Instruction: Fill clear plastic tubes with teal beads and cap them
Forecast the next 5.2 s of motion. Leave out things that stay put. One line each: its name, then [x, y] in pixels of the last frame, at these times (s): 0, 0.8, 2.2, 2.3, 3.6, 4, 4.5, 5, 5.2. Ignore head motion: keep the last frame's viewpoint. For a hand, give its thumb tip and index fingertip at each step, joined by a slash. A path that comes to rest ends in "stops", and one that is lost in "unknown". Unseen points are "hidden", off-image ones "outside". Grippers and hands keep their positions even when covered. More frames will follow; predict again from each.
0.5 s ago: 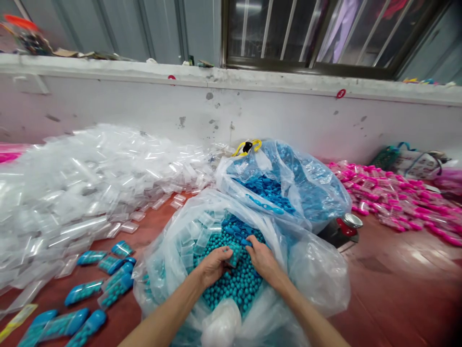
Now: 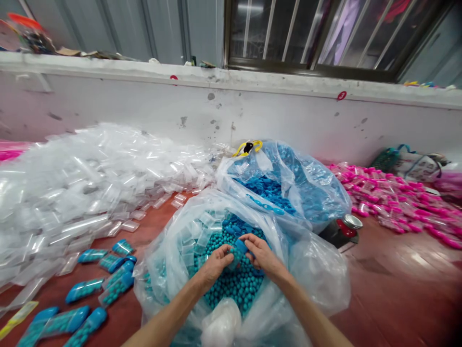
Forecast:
clear tube of teal beads: [235, 256] [233, 267] [231, 273] [230, 274] [110, 240] stops
blue tube cap: [240, 247] [235, 252] [231, 257] [229, 258] [97, 246] stops
clear tube of teal beads: hidden hidden hidden hidden hidden hidden [229, 259] [220, 263] [219, 263]
left hand: [237, 255]/[237, 256] [237, 257]/[235, 245] [235, 260]/[233, 254] [234, 259]/[233, 253] [218, 266]/[221, 261] [231, 259]/[232, 264] [233, 251]/[234, 254] [225, 255]/[222, 258] [229, 257]/[225, 258]
right hand: [244, 241]/[238, 243] [243, 252]/[240, 259] [223, 282]/[228, 250] [219, 284]/[226, 250] [255, 279]/[252, 283] [243, 248]/[239, 244] [249, 245]/[239, 234] [238, 244]/[235, 246] [236, 249]/[233, 239]

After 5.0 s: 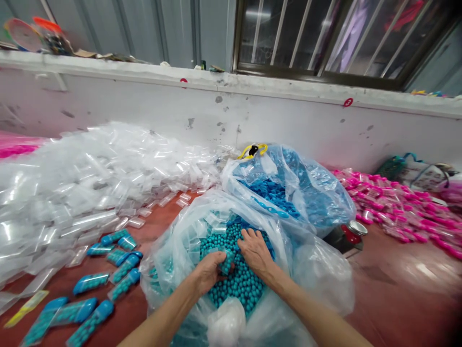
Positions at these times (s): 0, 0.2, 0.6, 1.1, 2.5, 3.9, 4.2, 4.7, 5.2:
clear tube of teal beads: [226, 262] [225, 263] [227, 262] [234, 261] [231, 267] [89, 263] stops
blue tube cap: hidden hidden [243, 250] [237, 247] [232, 254] [97, 250] stops
left hand: [230, 254]/[227, 258] [234, 257]/[230, 258] [234, 255]/[233, 253] [240, 253]/[238, 247] [236, 260]/[234, 244] [180, 265]/[186, 253] [180, 266]/[188, 257] [209, 263]/[223, 248] [215, 262]/[225, 252]
right hand: [242, 245]/[240, 247] [240, 249]/[237, 239] [245, 255]/[240, 247] [245, 250]/[236, 246] [229, 289]/[234, 245] [186, 279]/[186, 280] [201, 259]/[198, 255] [229, 261]/[228, 257] [232, 261]/[229, 258]

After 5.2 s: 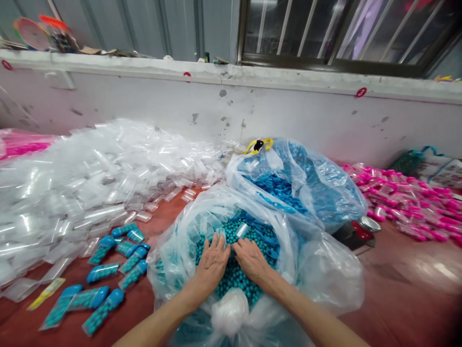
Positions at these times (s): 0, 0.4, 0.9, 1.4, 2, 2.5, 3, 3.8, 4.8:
left hand: [221, 256]/[230, 246] [224, 251]/[229, 248] [224, 245]/[227, 246] [213, 220]/[216, 212] [214, 223]/[224, 208] [220, 239]/[228, 234] [192, 260]/[209, 244] [177, 259]/[195, 243] [191, 259]/[191, 264]
right hand: [238, 255]/[235, 252] [239, 252]/[233, 255] [247, 253]/[245, 257] [236, 225]/[233, 219] [230, 224]/[228, 225] [230, 242]/[230, 243] [217, 251]/[215, 254] [197, 247]/[196, 250] [240, 253]/[239, 252]

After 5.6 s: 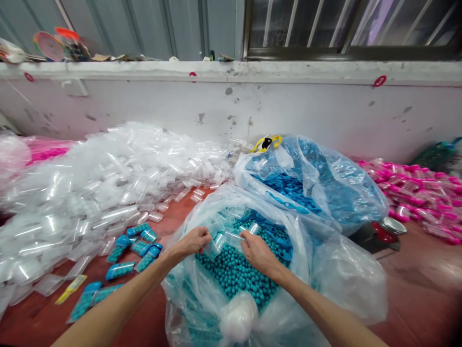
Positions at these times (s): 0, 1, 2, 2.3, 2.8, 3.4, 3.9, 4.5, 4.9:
plastic bag of teal beads: [249, 265] [249, 265] [249, 265] [249, 265] [258, 266] [253, 270] [259, 260] [249, 270] [249, 266]
empty clear plastic tube: [234, 241] [229, 256] hidden hidden hidden hidden hidden hidden hidden
left hand: [208, 238]/[209, 243] [212, 253]/[216, 253] [228, 258]/[236, 248] [225, 259]/[233, 250] [245, 277]/[248, 258] [260, 321]/[275, 316] [255, 293]/[265, 294] outside/[283, 342] [253, 239]/[258, 229]
right hand: [244, 241]/[239, 240] [240, 253]/[238, 251] [240, 236]/[233, 229] [290, 255]/[279, 251] [327, 256]/[324, 247] [321, 307]/[323, 291] [331, 277]/[328, 269] [281, 286]/[281, 296] [287, 271]/[283, 270]

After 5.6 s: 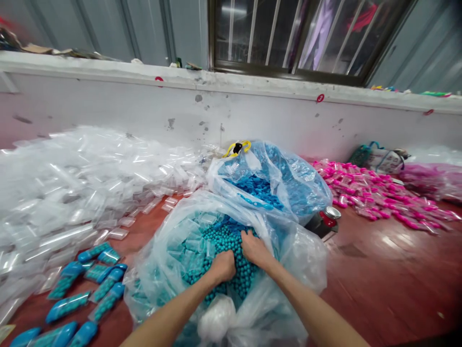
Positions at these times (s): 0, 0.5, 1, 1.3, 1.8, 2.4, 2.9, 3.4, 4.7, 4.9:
clear tube of teal beads: hidden [231, 255] [221, 263] [216, 267] [219, 269] [219, 270] [221, 274] [222, 270] [132, 276] [132, 276]
blue tube cap: hidden [241, 240] [233, 253] [231, 255] [226, 258] [221, 258] [226, 264] [220, 256] [127, 266] [127, 266]
left hand: [235, 266]/[234, 263] [234, 249]/[232, 251] [224, 254]/[223, 257] [219, 258]/[218, 261] [225, 265]/[223, 261] [224, 261]/[223, 253] [227, 267]/[225, 260] [224, 261]/[222, 248] [215, 252]/[220, 247] [224, 263]/[226, 261]
right hand: [246, 243]/[242, 237] [247, 247]/[241, 237] [239, 251]/[233, 246] [241, 257]/[233, 255] [231, 258]/[223, 252] [229, 266]/[219, 262] [232, 254]/[230, 252] [217, 288]/[219, 249] [263, 262]/[257, 263] [258, 258]/[252, 260]

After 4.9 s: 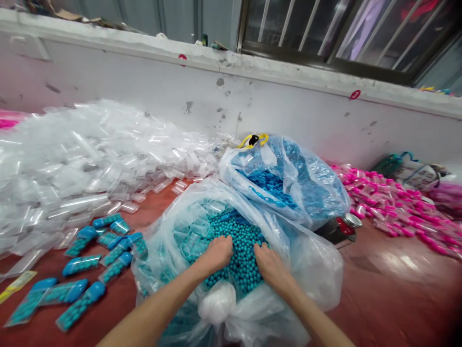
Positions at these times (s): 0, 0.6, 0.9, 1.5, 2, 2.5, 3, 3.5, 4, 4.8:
clear tube of teal beads: hidden [243, 249] [239, 249] [246, 244] [237, 249] [234, 254] [235, 254] [231, 258] [229, 260] [225, 258]
blue tube cap: hidden hidden hidden hidden [253, 236] [239, 245] [239, 243] [232, 246] [232, 248] [228, 247]
left hand: [227, 252]/[230, 250] [253, 250]/[249, 245] [244, 249]/[242, 244] [255, 242]/[250, 240] [244, 242]/[241, 243] [241, 251]/[238, 243] [242, 249]/[239, 238] [238, 245]/[234, 241] [237, 249]/[236, 243] [233, 246]/[231, 244]
right hand: [264, 254]/[256, 254] [254, 239]/[251, 235] [252, 239]/[248, 235] [257, 240]/[252, 236] [254, 240]/[249, 229] [249, 244]/[244, 243] [245, 243]/[246, 253] [241, 251]/[232, 252] [241, 254]/[236, 263] [238, 242]/[238, 230]

